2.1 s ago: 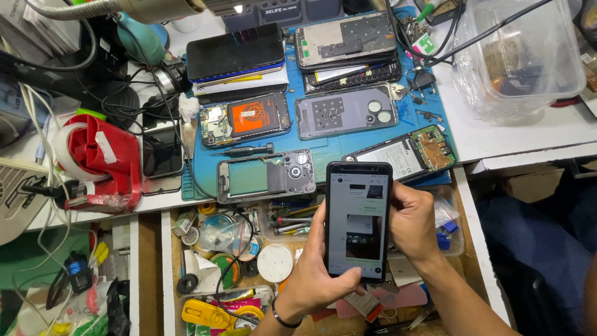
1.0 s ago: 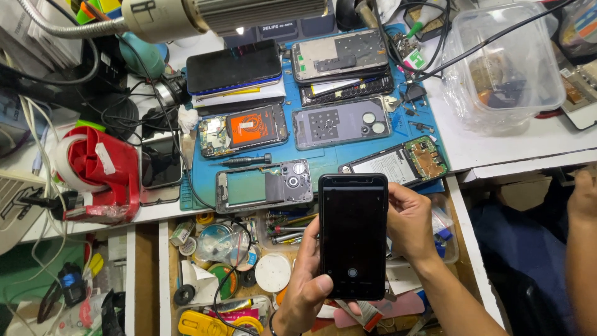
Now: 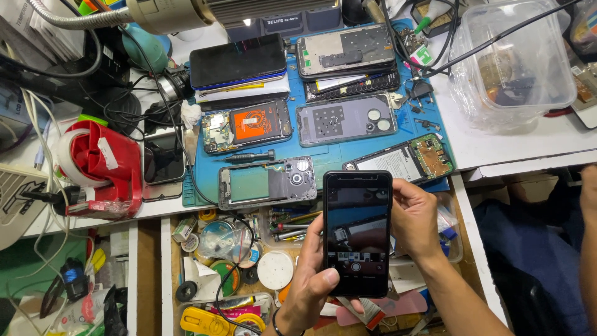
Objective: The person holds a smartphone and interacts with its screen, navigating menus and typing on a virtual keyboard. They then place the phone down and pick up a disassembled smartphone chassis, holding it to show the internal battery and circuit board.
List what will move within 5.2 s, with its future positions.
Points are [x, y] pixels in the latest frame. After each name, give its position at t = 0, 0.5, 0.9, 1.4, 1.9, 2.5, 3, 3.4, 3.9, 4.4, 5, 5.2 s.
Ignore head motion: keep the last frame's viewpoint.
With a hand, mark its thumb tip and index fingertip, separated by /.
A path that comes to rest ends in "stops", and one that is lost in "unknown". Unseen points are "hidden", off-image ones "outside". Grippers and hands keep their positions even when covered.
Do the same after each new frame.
black smartphone: [357, 234] [355, 238] [359, 243] [360, 247] [330, 185] [309, 158] [314, 155] [328, 159] [324, 161] [312, 161] [316, 163] [311, 163]
small green circuit board: hidden hidden [377, 173] [380, 173] [359, 138] [328, 87] [331, 87] [338, 90] hidden hidden [336, 92] hidden
left hand: [336, 269]/[337, 210] [332, 277]/[330, 213] [335, 279]/[335, 216] [332, 287]/[336, 222] [305, 233]/[299, 168] [283, 202]/[287, 144] [284, 206]/[286, 141] [297, 208]/[295, 147] [291, 190]/[295, 150] [263, 188]/[291, 151] [271, 196]/[293, 151] [268, 194]/[290, 153]
right hand: [376, 193]/[372, 186] [387, 183]/[379, 177] [394, 177]/[388, 170] [396, 177]/[392, 168] [374, 124]/[369, 115] [343, 89]/[340, 80] [345, 96]/[344, 81] [350, 100]/[349, 83] [347, 118]/[342, 97] [344, 109]/[345, 89] [351, 102]/[351, 89] [352, 96]/[348, 89]

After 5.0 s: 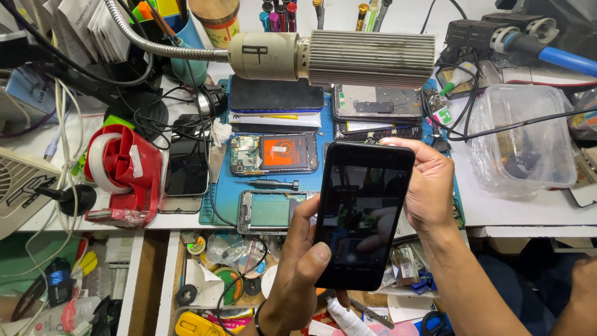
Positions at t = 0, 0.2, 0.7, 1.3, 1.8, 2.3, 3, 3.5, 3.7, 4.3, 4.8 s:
left hand: [325, 245]/[334, 196] [320, 241]/[330, 197] [346, 242]/[339, 194] [353, 259]/[339, 192] [355, 258]/[341, 193] [347, 258]/[338, 191] [344, 261]/[337, 191] [345, 256]/[335, 190] [343, 259]/[334, 190] stops
right hand: [385, 154]/[386, 141] [386, 149]/[383, 141] [382, 152]/[382, 142] [379, 157]/[380, 144] [376, 158]/[379, 143] [375, 162]/[379, 145] [382, 160]/[384, 140] [382, 157]/[384, 140] [382, 157]/[383, 140] [380, 160]/[383, 141] [377, 162]/[383, 144]

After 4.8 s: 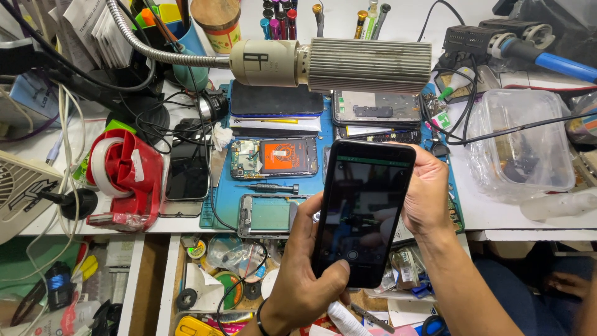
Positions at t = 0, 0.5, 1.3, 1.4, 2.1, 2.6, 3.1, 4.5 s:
left hand: [344, 266]/[335, 194] [353, 258]/[336, 197] stops

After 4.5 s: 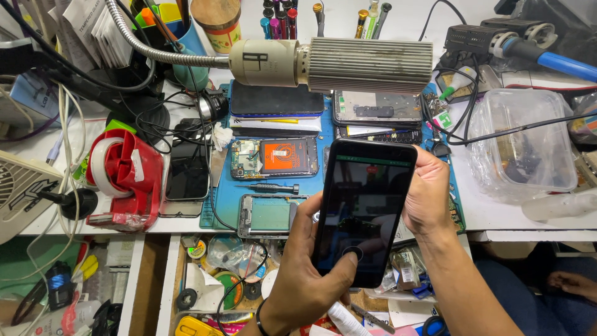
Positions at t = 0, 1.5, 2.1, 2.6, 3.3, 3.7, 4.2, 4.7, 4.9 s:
right hand: [379, 165]/[385, 152] [385, 159]/[388, 144] [387, 157]/[392, 141] [390, 150]/[386, 142] stops

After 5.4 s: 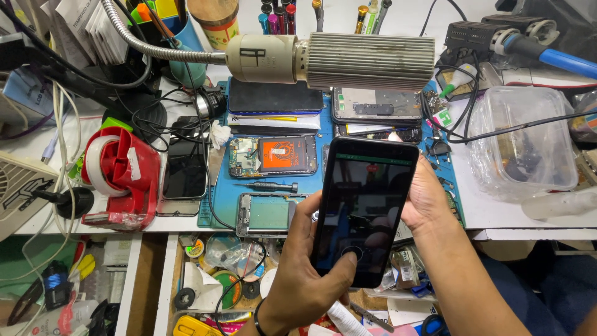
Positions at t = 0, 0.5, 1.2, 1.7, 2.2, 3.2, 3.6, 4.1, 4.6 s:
black smartphone: [364, 211] [363, 211] [364, 211] [363, 211] [363, 211] [368, 218] [375, 227] [355, 232] [349, 233]
left hand: [355, 255]/[335, 195] [354, 255]/[333, 194] [354, 255]/[333, 194] [355, 255]/[334, 194] [355, 255]/[334, 194] [340, 275]/[338, 194] [344, 277]/[345, 201] [338, 282]/[327, 206] [339, 279]/[321, 211]
right hand: [392, 147]/[387, 139] [393, 147]/[388, 138] [393, 147]/[389, 138] [393, 146]/[388, 137] [394, 146]/[389, 136] [426, 182]/[421, 170] [374, 309]/[368, 308] [397, 255]/[351, 223] [386, 251]/[361, 214]

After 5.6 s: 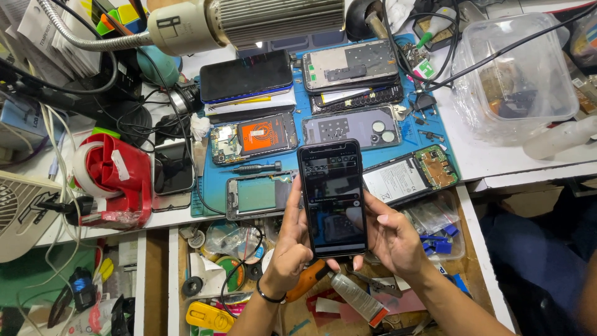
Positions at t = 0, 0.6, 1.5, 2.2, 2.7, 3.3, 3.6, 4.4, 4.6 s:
left hand: [311, 253]/[298, 176] [320, 245]/[301, 180] [330, 227]/[296, 184] [325, 247]/[300, 182] [337, 240]/[298, 180] [314, 235]/[298, 182] [308, 233]/[296, 183] [319, 233]/[301, 181] [319, 234]/[299, 181]
right hand: [379, 216]/[347, 187] [364, 227]/[344, 188] [347, 237]/[340, 194] [357, 234]/[344, 187] [372, 221]/[342, 189] [368, 232]/[339, 192] [374, 223]/[339, 193] [361, 228]/[340, 192] [365, 229]/[337, 194]

